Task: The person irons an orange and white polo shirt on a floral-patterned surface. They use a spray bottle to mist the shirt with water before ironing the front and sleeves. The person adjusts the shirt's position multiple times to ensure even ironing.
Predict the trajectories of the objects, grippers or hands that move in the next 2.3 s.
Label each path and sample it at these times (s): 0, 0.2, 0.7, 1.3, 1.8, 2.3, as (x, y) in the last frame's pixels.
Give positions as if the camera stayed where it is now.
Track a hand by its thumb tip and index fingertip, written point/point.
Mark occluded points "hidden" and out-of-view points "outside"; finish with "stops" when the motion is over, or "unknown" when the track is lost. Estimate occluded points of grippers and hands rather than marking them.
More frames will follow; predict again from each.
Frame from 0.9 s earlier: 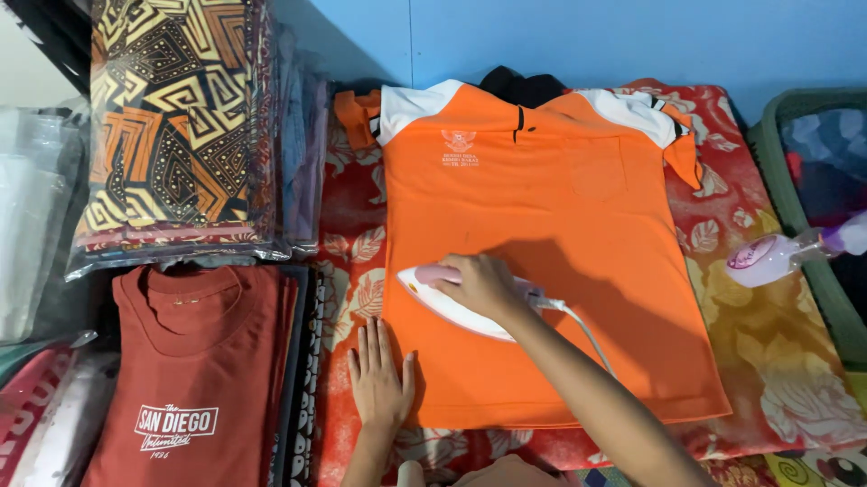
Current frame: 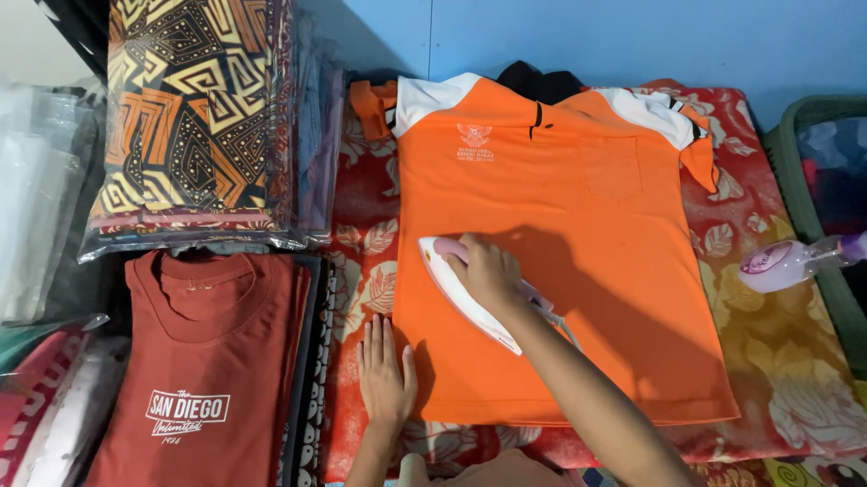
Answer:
white and pink iron: (481, 291) (473, 313) (565, 331) (777, 354) (801, 348) hidden
orange and white polo shirt: (549, 248) (549, 248) (549, 248) (549, 248) (545, 250) (606, 281)
left hand: (409, 349)/(385, 321) (393, 349)/(381, 320) (429, 341)/(403, 304) (432, 328)/(407, 309) (416, 333)/(408, 347) (400, 392)/(410, 377)
right hand: (449, 259)/(464, 253) (448, 297)/(453, 285) (545, 304)/(559, 292) (786, 306)/(807, 309) (691, 343)/(711, 333) outside

